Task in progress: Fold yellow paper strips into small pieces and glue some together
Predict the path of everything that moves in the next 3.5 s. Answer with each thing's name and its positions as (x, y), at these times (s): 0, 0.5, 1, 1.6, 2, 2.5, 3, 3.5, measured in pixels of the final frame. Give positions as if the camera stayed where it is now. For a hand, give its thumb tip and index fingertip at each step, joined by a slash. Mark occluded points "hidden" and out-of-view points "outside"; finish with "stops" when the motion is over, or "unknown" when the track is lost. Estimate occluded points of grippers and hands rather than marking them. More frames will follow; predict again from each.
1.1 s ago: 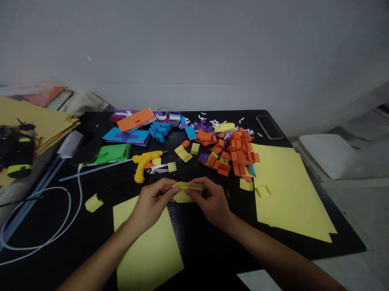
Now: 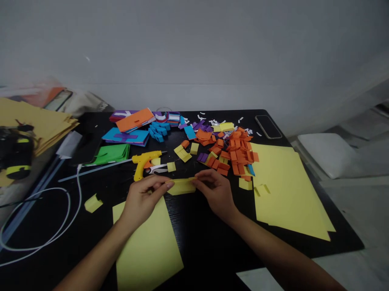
yellow paper strip: (182, 187) (184, 179) (185, 177) (185, 180) (186, 180) (186, 179) (187, 184) (184, 190)
left hand: (172, 182)/(173, 183) (175, 191)/(177, 185) (176, 186)/(173, 184) (177, 187)/(176, 186) (178, 186)/(171, 181) (178, 186)/(171, 172) (180, 188)/(175, 178) (178, 186)/(178, 186)
right hand: (192, 180)/(195, 178) (185, 195)/(186, 183) (186, 188)/(190, 190) (188, 184)/(203, 180) (185, 187)/(197, 172) (185, 189)/(187, 177) (187, 186)/(190, 175) (188, 187)/(186, 185)

